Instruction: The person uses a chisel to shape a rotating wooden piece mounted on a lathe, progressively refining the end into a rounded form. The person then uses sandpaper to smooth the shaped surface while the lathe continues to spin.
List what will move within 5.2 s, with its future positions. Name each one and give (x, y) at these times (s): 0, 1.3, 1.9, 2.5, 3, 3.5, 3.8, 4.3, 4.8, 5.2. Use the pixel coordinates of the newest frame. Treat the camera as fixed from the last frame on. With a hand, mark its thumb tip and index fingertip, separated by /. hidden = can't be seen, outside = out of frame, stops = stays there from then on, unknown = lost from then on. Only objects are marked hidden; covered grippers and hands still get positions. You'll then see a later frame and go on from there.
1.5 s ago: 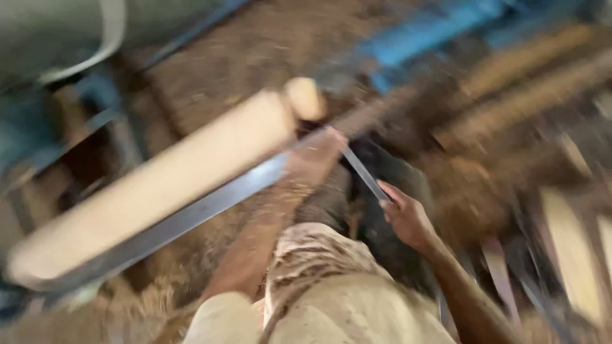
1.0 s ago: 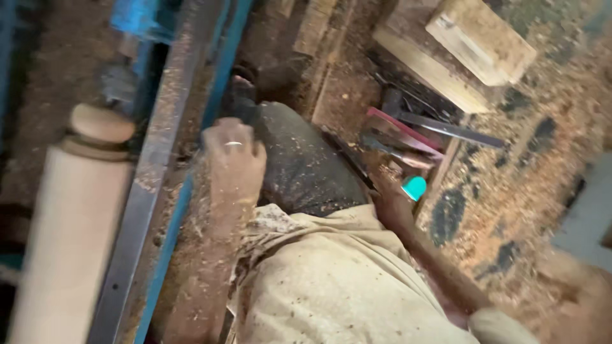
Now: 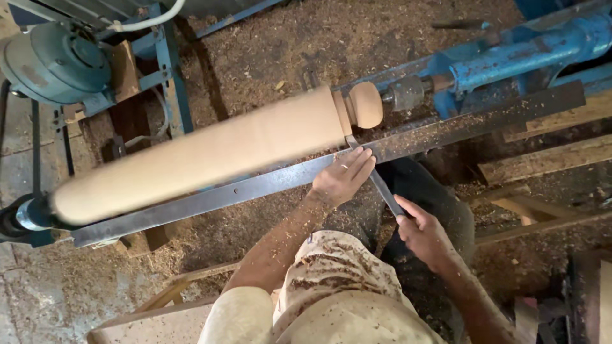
right hand: (398, 221)/(395, 199) (390, 217)/(390, 198) (389, 219)/(389, 197) (387, 217)/(387, 196) (386, 217)/(387, 197) (389, 219)/(388, 197) (391, 219)/(389, 196) (393, 218)/(391, 194) (390, 217)/(388, 193) (388, 215)/(387, 193)

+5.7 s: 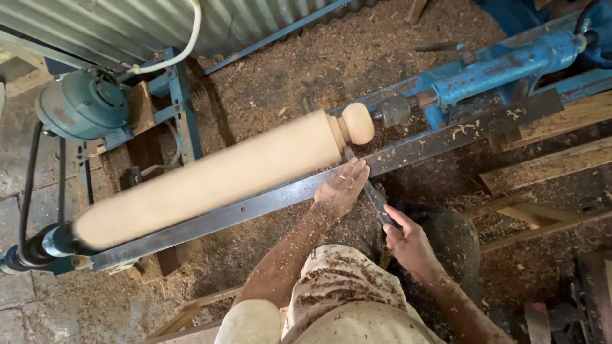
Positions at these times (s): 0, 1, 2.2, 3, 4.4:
long dark flat chisel: (379, 204) (380, 203) (405, 225) (376, 206) (373, 208)
left hand: (353, 188)/(365, 168) (359, 186)/(369, 167) (354, 198)/(375, 181) (353, 185)/(358, 167) (351, 184)/(360, 166)
right hand: (385, 228)/(385, 208) (383, 225)/(384, 205) (417, 254)/(417, 233) (388, 233)/(385, 210) (377, 229)/(378, 208)

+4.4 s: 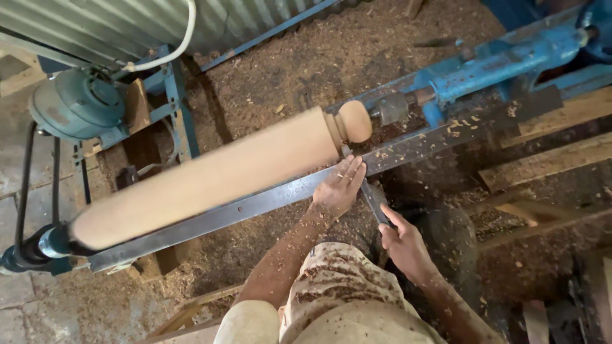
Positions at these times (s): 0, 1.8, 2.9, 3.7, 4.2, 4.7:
long dark flat chisel: (376, 207) (503, 329) hidden hidden hidden hidden
narrow shiny chisel: hidden hidden (368, 200) (370, 198) (369, 197) (366, 215)
left hand: (353, 184)/(361, 166) (369, 251)/(369, 234) (353, 191)/(361, 170) (352, 191)/(359, 169) (351, 191)/(359, 168) (346, 198)/(360, 180)
right hand: (380, 228)/(380, 207) outside (377, 214)/(372, 196) (377, 210)/(371, 193) (377, 209)/(369, 192) (361, 223)/(357, 211)

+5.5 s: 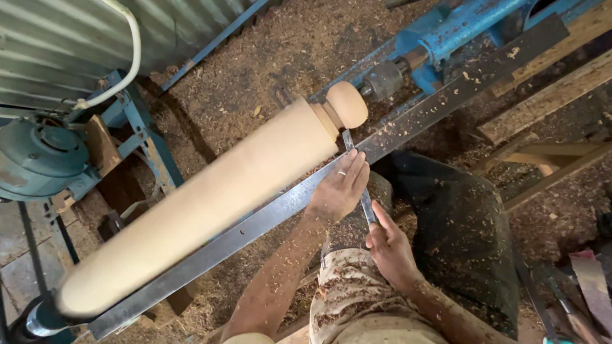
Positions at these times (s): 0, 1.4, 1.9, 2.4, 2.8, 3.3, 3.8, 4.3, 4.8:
narrow shiny chisel: (368, 208) (365, 208) (359, 201) (358, 202) (358, 202) (366, 198) (381, 194) (380, 191) (516, 294)
left hand: (360, 183)/(364, 163) (362, 188)/(370, 168) (356, 180)/(365, 156) (357, 178)/(366, 152) (358, 177)/(366, 151) (360, 175)/(368, 153) (364, 173)/(376, 151) (365, 171)/(375, 150) (359, 173)/(365, 153)
right hand: (371, 228)/(372, 204) (363, 227)/(355, 215) (357, 214)/(361, 192) (352, 215)/(356, 192) (351, 216)/(360, 196) (366, 212)/(366, 194) (384, 210)/(382, 190) (383, 207)/(378, 187) (488, 297)/(504, 277)

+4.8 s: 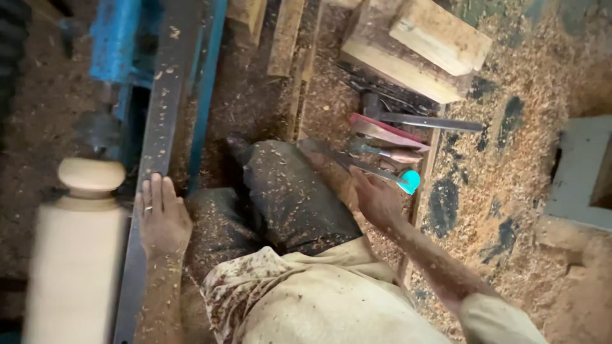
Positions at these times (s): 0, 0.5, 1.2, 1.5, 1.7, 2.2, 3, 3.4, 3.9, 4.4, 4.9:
narrow shiny chisel: (368, 168) (335, 169) hidden hidden hidden hidden hidden hidden hidden hidden hidden
wide chisel with blue neck: (381, 151) (359, 158) (252, 161) (179, 183) (176, 184) (173, 201) (172, 219) (171, 225) (168, 226) (165, 227) (178, 214)
left hand: (179, 192)/(165, 173) (250, 225)/(239, 203) (192, 215)/(183, 196) (172, 210)/(162, 182) (169, 209)/(154, 183) (165, 210)/(150, 190) (163, 213)/(148, 197) (164, 211)/(149, 194) (166, 217)/(147, 196) (165, 217)/(147, 195) (170, 209)/(155, 190)
right hand: (354, 188)/(350, 166) (369, 164)/(373, 155) (288, 183)/(286, 175) (222, 189)/(212, 173) (220, 194)/(207, 172) (212, 218)/(204, 190) (200, 239)/(198, 207) (194, 245)/(197, 211) (190, 244)/(191, 211) (185, 247)/(189, 212) (204, 229)/(200, 201)

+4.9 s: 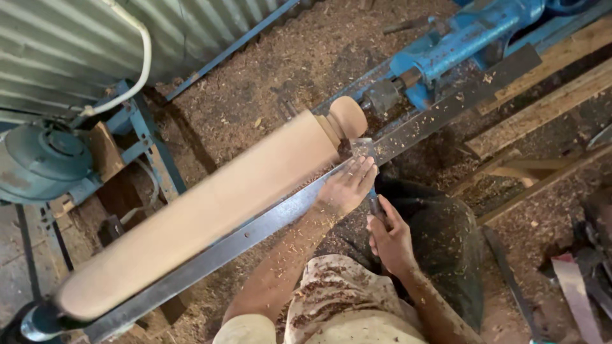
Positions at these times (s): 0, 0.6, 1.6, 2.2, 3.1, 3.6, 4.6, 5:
wide chisel with blue neck: (373, 195) (386, 182) (393, 173) (384, 183) (396, 154) (405, 149) (400, 136) (402, 141)
left hand: (366, 185)/(373, 166) (368, 185)/(381, 161) (369, 181)/(384, 159) (369, 181)/(378, 161) (365, 177)/(387, 154) (373, 174)/(392, 151) (374, 164)/(388, 140) (374, 165)/(389, 143)
right hand: (371, 219)/(379, 197) (394, 211)/(395, 189) (409, 202)/(405, 177) (391, 212)/(394, 187) (425, 167)/(415, 155) (437, 173)/(435, 154) (433, 145)/(430, 136) (434, 152)/(434, 143)

